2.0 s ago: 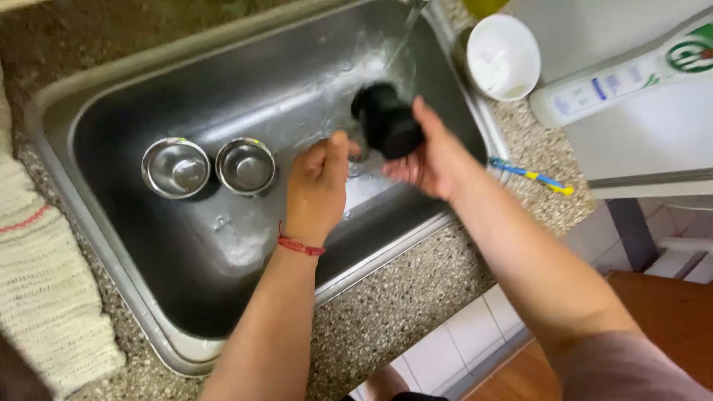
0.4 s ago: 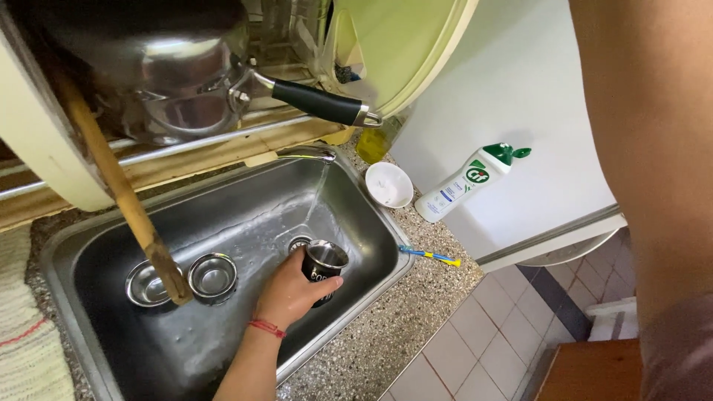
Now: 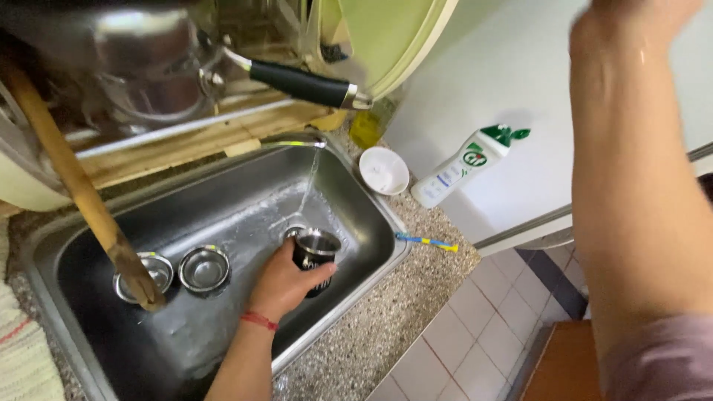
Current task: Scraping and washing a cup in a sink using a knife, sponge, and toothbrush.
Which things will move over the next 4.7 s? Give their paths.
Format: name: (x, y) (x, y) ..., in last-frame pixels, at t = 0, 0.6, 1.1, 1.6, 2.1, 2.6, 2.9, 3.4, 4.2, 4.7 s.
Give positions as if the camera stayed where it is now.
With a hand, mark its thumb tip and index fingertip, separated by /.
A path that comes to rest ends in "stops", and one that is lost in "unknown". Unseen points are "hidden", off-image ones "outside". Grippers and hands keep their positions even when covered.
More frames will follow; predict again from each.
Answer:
black steel-rimmed cup with white lettering: (315, 258) (309, 250) (270, 241) (263, 242) (264, 242) (264, 244) (262, 240) (257, 236) (272, 250) (265, 246)
serrated knife with black handle: hidden (388, 252) (326, 197) hidden hidden hidden hidden (356, 221) (337, 213) (337, 227)
left hand: (340, 265)/(309, 243) (303, 227)/(301, 223) (261, 228)/(264, 219) (261, 227)/(260, 221) (257, 230)/(257, 223) (260, 227)/(259, 229) (249, 228)/(246, 219) (237, 227)/(247, 218) (264, 238)/(255, 218) (264, 240)/(247, 221)
right hand: outside (411, 310)/(399, 279) (318, 206)/(308, 196) (301, 223)/(287, 219) (295, 235)/(293, 233) (295, 228)/(287, 232) (299, 218)/(311, 234) (337, 217)/(317, 180) (314, 231)/(305, 238) (306, 237)/(304, 234)

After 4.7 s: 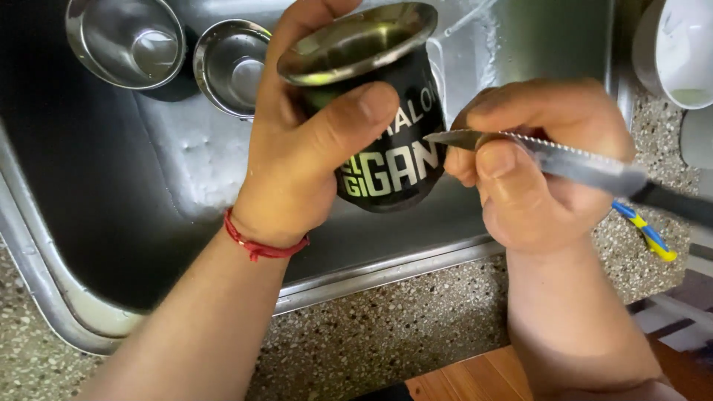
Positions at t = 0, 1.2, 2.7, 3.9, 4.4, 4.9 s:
serrated knife with black handle: (607, 175) (610, 142) (606, 143) stops
left hand: (382, 100)/(356, 13) (397, 115)/(364, 20) (392, 114)/(367, 31) (391, 116)/(364, 28) (390, 111)/(368, 37) (390, 113)/(370, 38)
right hand: (492, 150)/(479, 127) (486, 139)/(462, 134) (483, 140)/(456, 138) stops

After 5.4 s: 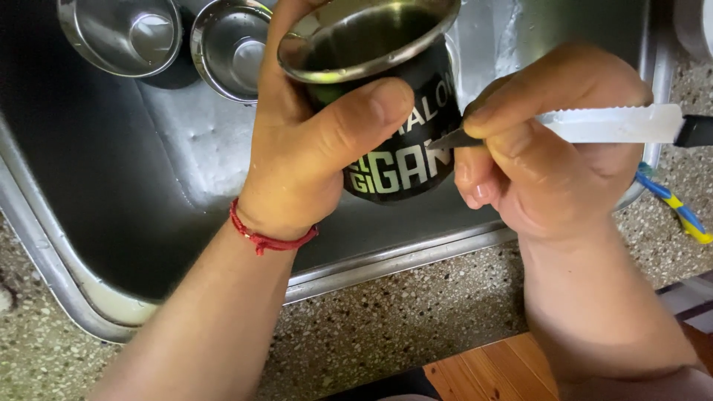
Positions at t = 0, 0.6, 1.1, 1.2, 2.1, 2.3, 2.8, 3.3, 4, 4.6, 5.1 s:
black steel-rimmed cup with white lettering: (382, 95) (381, 93) (380, 94) (380, 94) (378, 94) (378, 94) (380, 95) (379, 93) (393, 116) (401, 126) (398, 124)
serrated knife with black handle: (645, 124) (644, 120) (642, 125) (639, 121) (644, 130) (643, 130) (646, 128) (642, 124) (694, 112) (659, 70) (648, 74)
left hand: (396, 95)/(372, 6) (397, 92)/(372, 14) (395, 90)/(372, 12) (393, 91)/(371, 13) (394, 86)/(370, 19) (394, 89)/(369, 16) (395, 88)/(369, 22) (391, 88)/(371, 17) (397, 80)/(408, 7) (420, 104)/(411, 24) (419, 103)/(409, 25)
right hand: (498, 120)/(470, 120) (504, 114)/(476, 114) (503, 116)/(473, 114) (502, 115)/(476, 115) (501, 119)/(472, 114) (507, 118)/(474, 113) (504, 117)/(472, 114) (506, 111)/(474, 110) (572, 153)/(510, 124) (503, 131)/(462, 128) (495, 130)/(458, 128)

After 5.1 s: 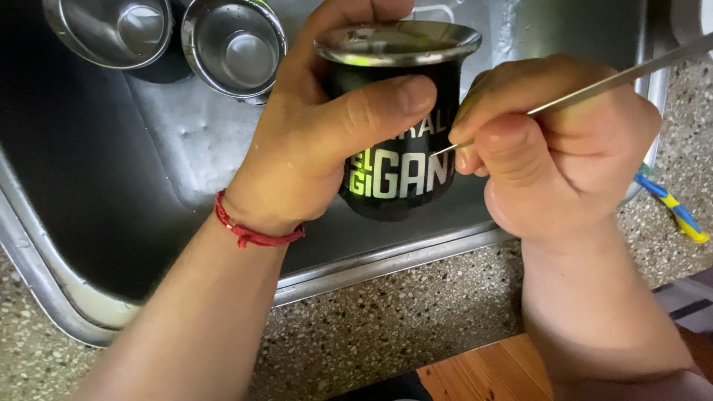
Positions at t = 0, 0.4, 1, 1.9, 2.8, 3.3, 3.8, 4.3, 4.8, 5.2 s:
black steel-rimmed cup with white lettering: (397, 118) (397, 123) (397, 122) (397, 120) (399, 121) (397, 120) (373, 88) (386, 94) (374, 86) (380, 79)
serrated knife with black handle: (657, 63) (658, 59) (640, 40) (628, 43) (635, 44) (638, 45) (616, 251) (584, 248) (532, 188) (518, 163)
left hand: (419, 95)/(408, 16) (420, 101)/(409, 17) (422, 103)/(410, 18) (420, 101)/(407, 25) (421, 103)/(411, 20) (417, 99)/(410, 19) (387, 59)/outside (385, 82)/outside (394, 110)/outside (422, 125)/outside
right hand: (498, 122)/(458, 123) (491, 127)/(456, 126) (499, 116)/(459, 125) (492, 116)/(454, 127) (490, 123)/(452, 129) (500, 116)/(454, 124) (541, 145)/(535, 147) (530, 186)/(503, 130) (445, 157)/(460, 38) (430, 156)/(436, 16)

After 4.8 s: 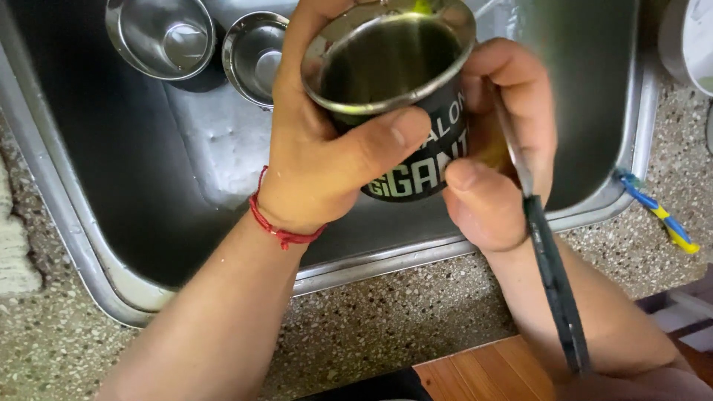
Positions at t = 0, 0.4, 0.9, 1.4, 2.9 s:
serrated knife with black handle: (528, 189) (518, 170) (545, 164) (522, 191) (460, 218)
left hand: (416, 123)/(373, 13) (437, 136)/(365, 10) (421, 117)/outside (398, 106)/outside (396, 50)/(389, 22)
right hand: (457, 162)/(471, 65) (442, 162)/(451, 46) (480, 115)/(443, 50) (486, 138)/(462, 57) (393, 155)/(400, 138)

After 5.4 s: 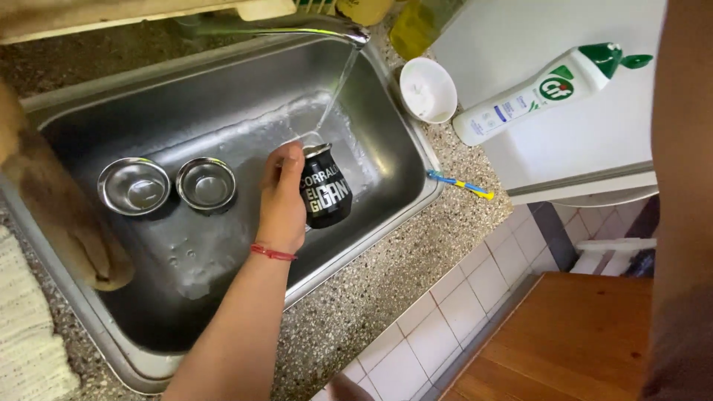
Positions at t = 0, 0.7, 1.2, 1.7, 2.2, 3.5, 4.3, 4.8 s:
black steel-rimmed cup with white lettering: (321, 186) (325, 189) (326, 192) (328, 192) (327, 187) (320, 190) (331, 204) (325, 214)
blue and yellow toothbrush: (460, 184) (460, 184) (460, 184) (460, 184) (461, 181) (368, 211) (392, 220) (386, 227)
left hand: (301, 147)/(308, 149) (288, 157)/(314, 140) (292, 167)/(321, 143) (294, 171)/(322, 146) (306, 178)/(321, 138) (282, 155)/(313, 141) (302, 155)/(346, 156) (300, 155)/(337, 163)
right hand: outside (494, 87)/(491, 81) unknown

